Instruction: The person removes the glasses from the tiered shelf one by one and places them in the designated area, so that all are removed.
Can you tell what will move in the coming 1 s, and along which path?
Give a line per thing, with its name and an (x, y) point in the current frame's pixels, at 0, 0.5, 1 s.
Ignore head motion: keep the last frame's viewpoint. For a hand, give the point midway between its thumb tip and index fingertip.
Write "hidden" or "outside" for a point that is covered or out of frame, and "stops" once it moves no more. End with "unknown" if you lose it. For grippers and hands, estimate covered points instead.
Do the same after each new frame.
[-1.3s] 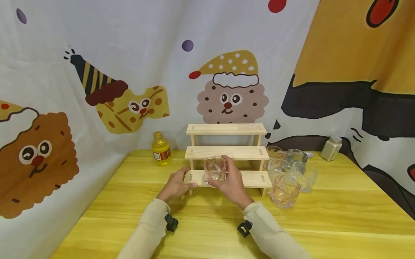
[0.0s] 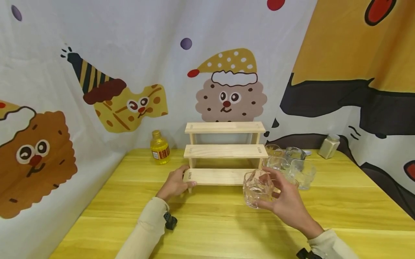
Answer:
pinkish faceted glass tumbler: (257, 189) (305, 199) (323, 201)
right hand: (259, 186) (304, 196) (324, 196)

